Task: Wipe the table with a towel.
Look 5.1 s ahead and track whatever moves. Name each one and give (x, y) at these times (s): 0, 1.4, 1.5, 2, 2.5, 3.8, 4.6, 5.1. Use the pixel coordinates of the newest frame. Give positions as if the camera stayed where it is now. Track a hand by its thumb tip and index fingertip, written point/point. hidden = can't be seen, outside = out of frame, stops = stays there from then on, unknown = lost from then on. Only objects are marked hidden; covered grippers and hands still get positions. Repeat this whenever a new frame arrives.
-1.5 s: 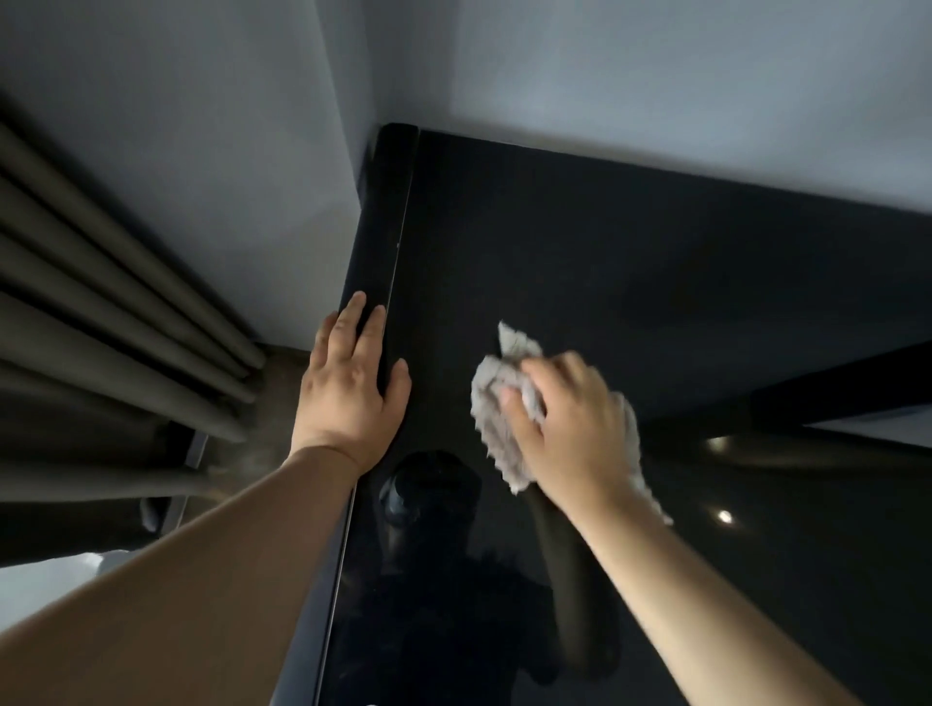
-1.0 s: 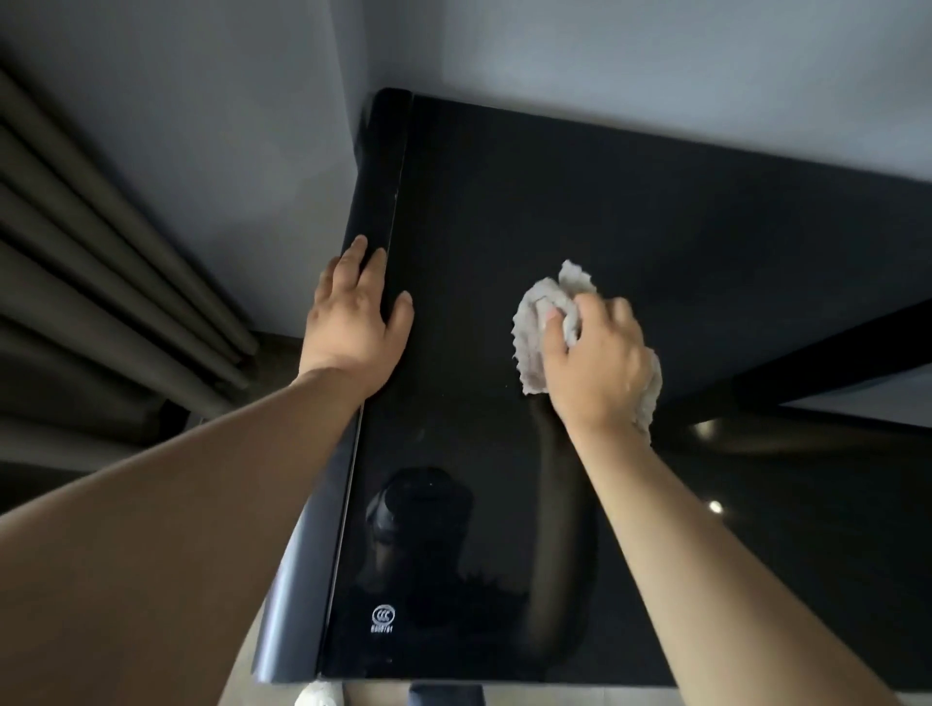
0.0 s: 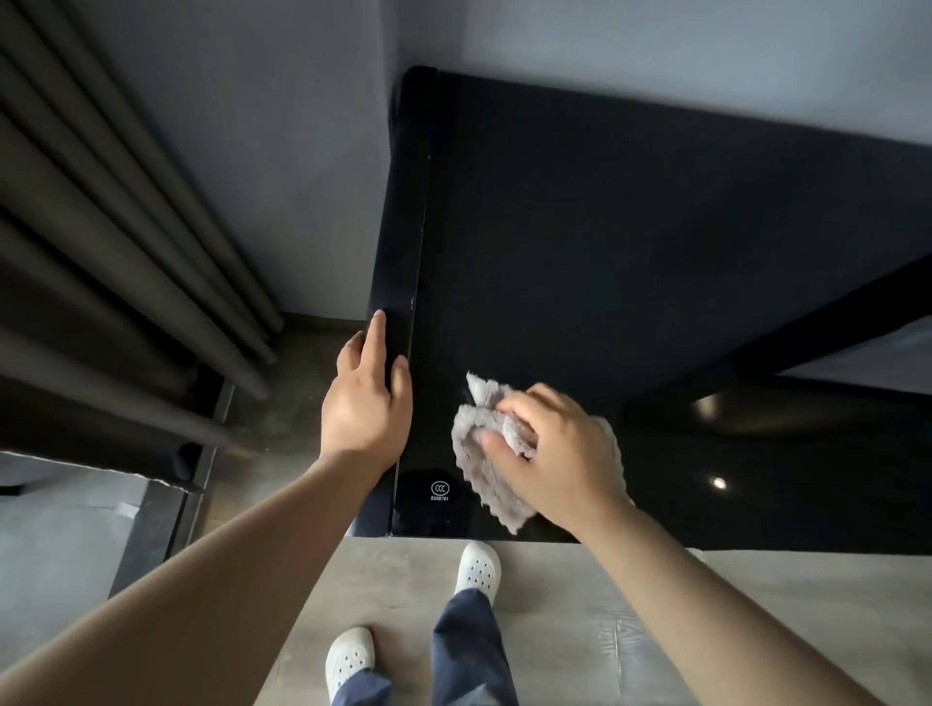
light gray towel: (510, 444) (559, 526) (561, 463) (528, 197) (498, 101) (482, 171) (468, 265) (450, 395)
left hand: (395, 355)/(376, 308) (395, 354)/(374, 309) (393, 353)/(374, 309) (379, 249)/(362, 238) (404, 200)/(385, 189) (400, 203)/(377, 196) (377, 318)/(368, 299) (351, 342)/(365, 333)
right hand: (482, 434)/(495, 418) (541, 489)/(557, 496) (549, 417)/(564, 422) (515, 152)/(534, 174) (486, 65)/(501, 75) (473, 145)/(478, 145) (465, 232)/(470, 238) (434, 373)/(438, 370)

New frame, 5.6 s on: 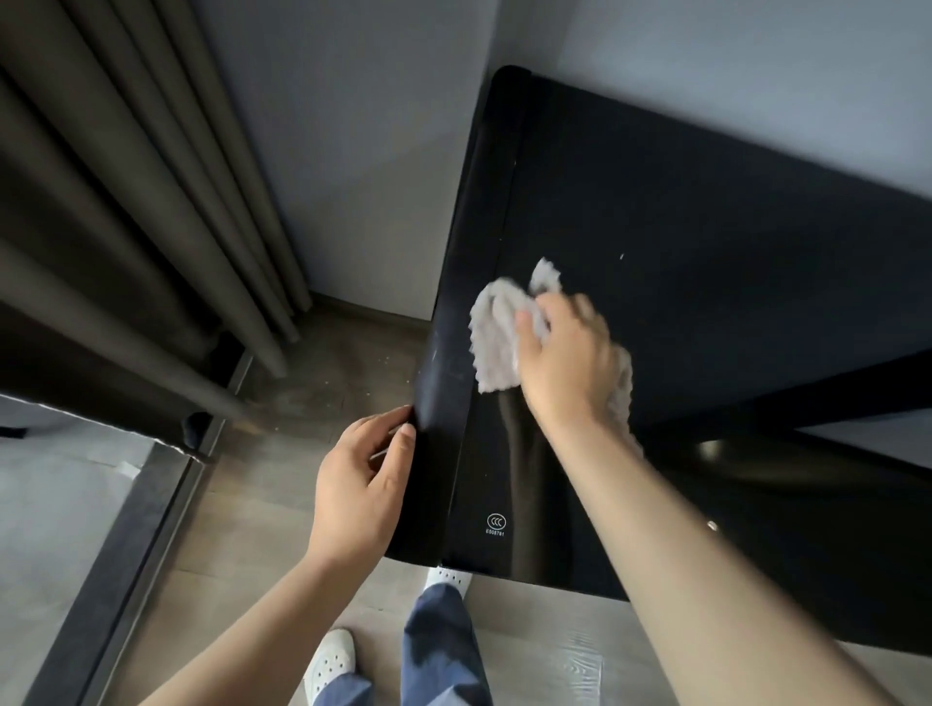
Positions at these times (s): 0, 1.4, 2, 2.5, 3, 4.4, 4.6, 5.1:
light gray towel: (524, 335) (616, 282) (573, 344) (439, 668) (545, 291) (481, 236) (464, 293) (422, 471)
left hand: (402, 427)/(418, 409) (434, 382)/(427, 360) (376, 416)/(403, 429) (280, 535)/(309, 545) (308, 422)/(317, 431) (342, 316)/(348, 312) (317, 362)/(328, 359) (279, 484)/(289, 489)
right hand: (530, 311)/(537, 311) (620, 268)/(636, 263) (579, 319)/(586, 315) (435, 635)/(439, 601) (558, 242)/(560, 244) (470, 211)/(479, 198) (457, 275)/(466, 256) (418, 470)/(421, 440)

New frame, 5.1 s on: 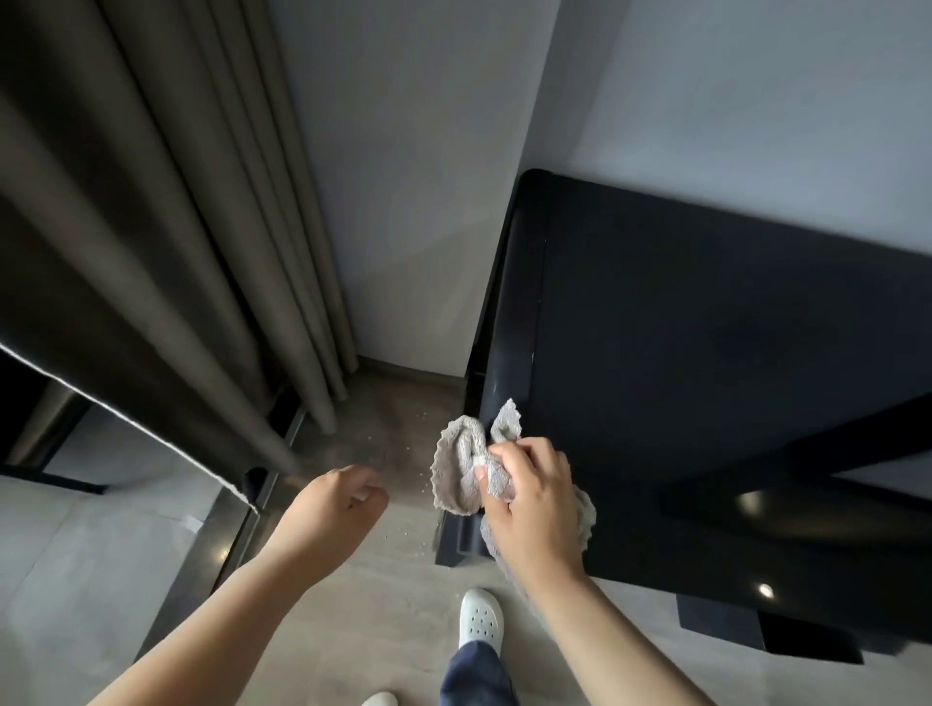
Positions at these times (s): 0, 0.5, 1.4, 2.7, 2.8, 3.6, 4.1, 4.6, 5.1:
light gray towel: (492, 480) outside (551, 518) outside hidden hidden outside outside outside
left hand: (379, 491)/(386, 496) (347, 601)/(353, 606) (364, 651)/(365, 649) outside outside outside outside outside outside
right hand: (488, 480)/(490, 454) (507, 675)/(492, 639) (553, 468)/(547, 429) outside unknown

